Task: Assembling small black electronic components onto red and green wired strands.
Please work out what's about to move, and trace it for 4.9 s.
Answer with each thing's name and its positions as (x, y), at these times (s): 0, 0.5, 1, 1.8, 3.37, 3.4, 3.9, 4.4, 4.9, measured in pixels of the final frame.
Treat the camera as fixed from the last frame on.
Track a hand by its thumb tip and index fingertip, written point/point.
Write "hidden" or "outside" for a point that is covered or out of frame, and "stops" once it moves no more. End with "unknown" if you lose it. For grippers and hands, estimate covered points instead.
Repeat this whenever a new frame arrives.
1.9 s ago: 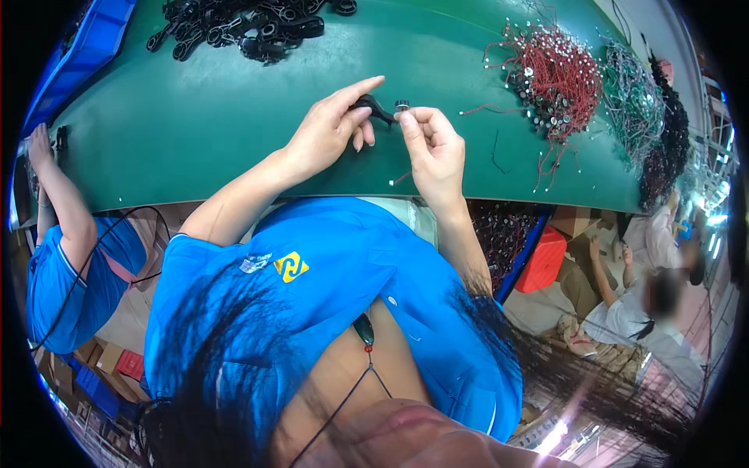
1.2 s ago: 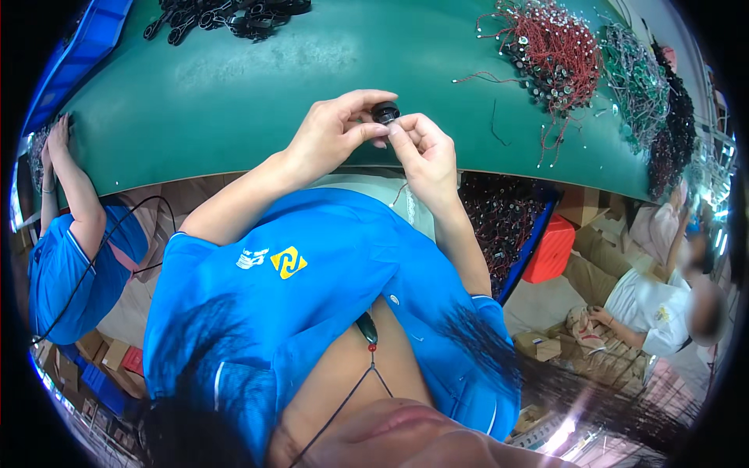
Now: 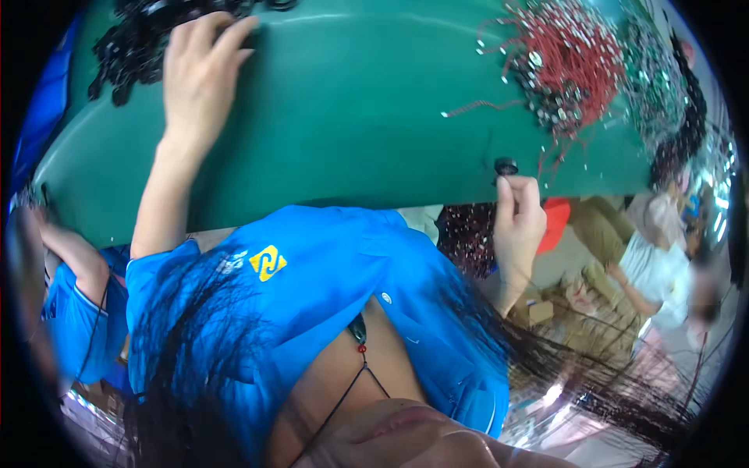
black plastic ring housing: hidden hidden (384, 63) (378, 59) (407, 119) (406, 120) (406, 152) hidden hidden
small round component with red twisted wire: (529, 104) (529, 104) (523, 115) (457, 105) (414, 135) (413, 136) (411, 166) hidden hidden
black plastic ring housing: hidden hidden (364, 102) (364, 102) (364, 102) (364, 102) (364, 102) (349, 76) (334, 51)
left hand: (238, 47)/(251, 16) (240, 27)/(255, 3) (371, 63)/(387, 39) (365, 60)/(382, 33) (400, 135)/(411, 105) (400, 137)/(410, 108) (397, 160)/(407, 143) (375, 88)/(389, 61) (337, 58)/(350, 31)
right hand: (502, 182)/(507, 184) (536, 166)/(542, 157) (512, 110)/(525, 115) (454, 104)/(464, 97) (411, 142)/(415, 148) (411, 144)/(415, 150) (413, 174)/(419, 178) (530, 208)/(536, 201) (536, 128)/(545, 121)

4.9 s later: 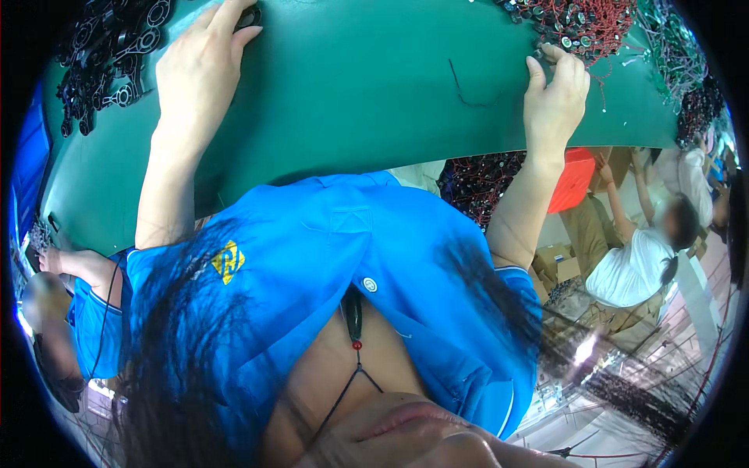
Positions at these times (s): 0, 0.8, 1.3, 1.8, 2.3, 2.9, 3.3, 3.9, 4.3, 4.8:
black plastic ring housing: (248, 18) (312, 100) (348, 113) (317, 92) (335, 77) (338, 89) (329, 97) hidden hidden hidden
small round component with red twisted wire: hidden (392, 91) (363, 108) (339, 94) (346, 95) (344, 95) (334, 105) hidden hidden hidden
small round component with red twisted wire: hidden (502, 37) (502, 37) (502, 37) (502, 37) (502, 37) (502, 37) (502, 37) (502, 37) (383, 88)
left hand: (255, 22)/outside (345, 99)/(363, 79) (338, 114)/(355, 93) (327, 103)/(334, 84) (315, 87)/(341, 54) (333, 106)/(346, 73) (330, 107)/(337, 79) outside outside (325, 63)/(329, 36)
right hand: (534, 57)/(544, 48) (365, 105)/(395, 81) (359, 84)/(359, 46) (349, 101)/(359, 96) (352, 104)/(351, 114) (348, 108)/(345, 119) (332, 125)/(345, 133) (555, 177)/(559, 187) (529, 56)/(531, 34) (371, 100)/(377, 83)

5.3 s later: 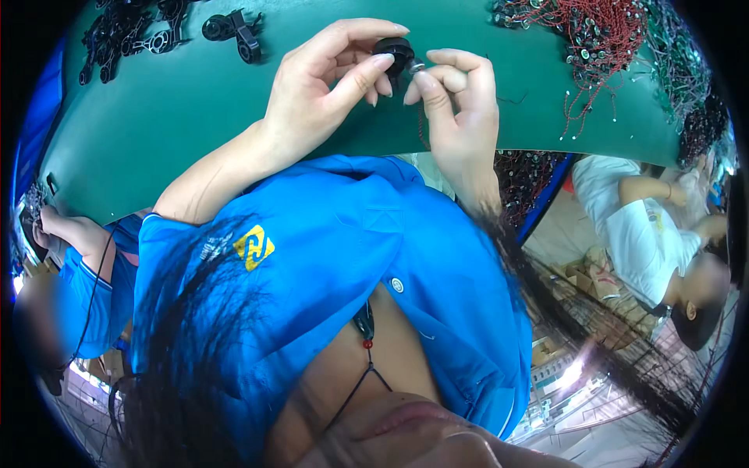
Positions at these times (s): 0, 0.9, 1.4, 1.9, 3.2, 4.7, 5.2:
black plastic ring housing: (393, 54) (388, 56) (390, 65) (385, 80) hidden hidden hidden
small round component with red twisted wire: (417, 69) (396, 69) (393, 75) (390, 90) hidden hidden hidden
black plastic ring housing: (247, 42) (247, 42) (247, 42) (247, 42) outside (385, 55) (385, 53)
small round component with red twisted wire: hidden hidden hidden hidden hidden (419, 35) (396, 55)
left hand: (383, 64)/(398, 33) (386, 76)/(395, 39) (385, 78)/(401, 53) (377, 91)/(385, 65) outside (391, 60)/(396, 49) (379, 59)/(395, 40)
right hand: (419, 74)/(429, 56) (398, 83)/(402, 90) (394, 88)/(401, 97) (398, 101)/(411, 105) (540, 30)/(542, 17) (509, 35)/(515, 33) (403, 65)/(410, 55)

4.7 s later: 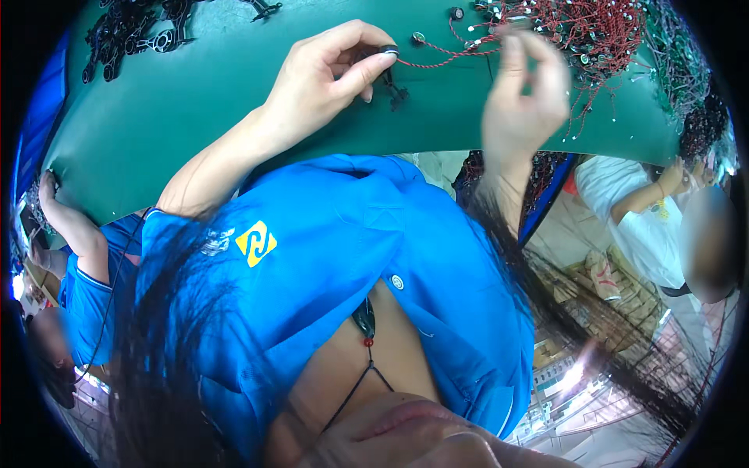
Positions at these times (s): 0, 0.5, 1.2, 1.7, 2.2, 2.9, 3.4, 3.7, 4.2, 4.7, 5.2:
black plastic ring housing: (384, 58) (384, 56) (387, 52) (374, 47) (366, 53) (344, 40) (347, 36) (348, 33) (361, 65) (598, 161) (623, 179)
small round component with red twisted wire: (418, 39) (395, 58) (393, 58) (378, 54) (372, 59) (349, 43) (350, 39) (350, 36) (359, 69) (609, 167) (630, 192)
black plastic ring housing: (264, 9) (264, 9) (264, 9) (264, 9) (264, 9) (264, 9) (264, 9) (264, 9) (264, 9) (264, 9) outside
left hand: (390, 63)/(395, 52) (378, 62)/(394, 43) (371, 52)/(393, 33) (369, 65)/(383, 28) (358, 74)/(368, 32) (343, 53)/(349, 17) outside (333, 41)/outside (341, 67)/(362, 43) outside outside
right hand: (506, 38)/(511, 36) (402, 68)/(409, 58) (393, 68)/(393, 70) (385, 66)/(391, 67) (378, 72)/(385, 73) (365, 71)/(384, 69) (358, 86)/(372, 62) (352, 90)/(387, 36) (360, 87)/(378, 77) (604, 194)/(600, 140) (622, 210)/(635, 161)

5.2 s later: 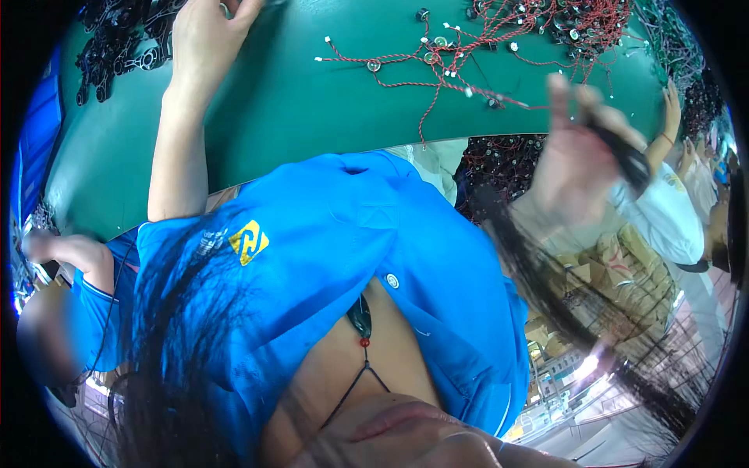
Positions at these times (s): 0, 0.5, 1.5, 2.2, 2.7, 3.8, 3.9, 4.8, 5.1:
black plastic ring housing: (623, 156) (669, 226) hidden hidden hidden hidden hidden hidden hidden
small round component with red twisted wire: (632, 170) (672, 229) hidden hidden hidden hidden hidden hidden hidden
black plastic ring housing: (234, 6) (445, 37) (388, 67) (368, 70) (364, 46) (361, 53) (361, 55) hidden hidden
small round component with red twisted wire: hidden hidden hidden (390, 67) (378, 64) (367, 62) (368, 62) hidden hidden
left hand: outside (451, 51)/(466, 32) (383, 66)/(407, 43) (368, 75)/(388, 48) (351, 50)/(372, 22) (358, 70)/(367, 38) (359, 70)/(367, 38) outside outside
right hand: (624, 190)/(634, 134) (668, 240)/(672, 221) (523, 48)/(535, 46) (391, 80)/(396, 79) (386, 75)/(385, 83) (370, 79)/(379, 86) (368, 80)/(378, 86) (578, 161)/(583, 162) (572, 98)/(574, 96)

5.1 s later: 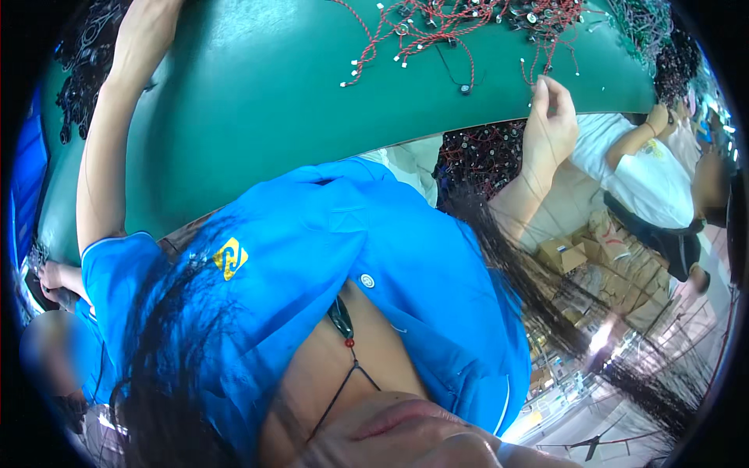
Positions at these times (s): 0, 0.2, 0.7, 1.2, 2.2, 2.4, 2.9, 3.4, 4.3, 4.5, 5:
black plastic ring housing: hidden hidden hidden outside (313, 61) (312, 56) (319, 63) (316, 50) (286, 51) (222, 36) (505, 73)
small round component with red twisted wire: hidden hidden hidden hidden (328, 51) (318, 63) (322, 69) (322, 59) (287, 54) (214, 35) (505, 75)
left hand: outside (182, 6)/outside outside outside (303, 69)/(314, 42) (303, 66)/(313, 39) (312, 79)/(322, 42) (303, 69)/(314, 33) (275, 54)/(274, 30) (206, 57)/(205, 25) outside
right hand: (541, 83)/(543, 81) (553, 80)/(555, 77) (547, 65)/(554, 64) (657, 74)/(661, 94) (339, 59)/(349, 59) (327, 72)/(336, 73) (335, 80)/(338, 81) (325, 67)/(330, 77) (310, 85)/(327, 84) (322, 79)/(334, 68) (486, 86)/(502, 65)

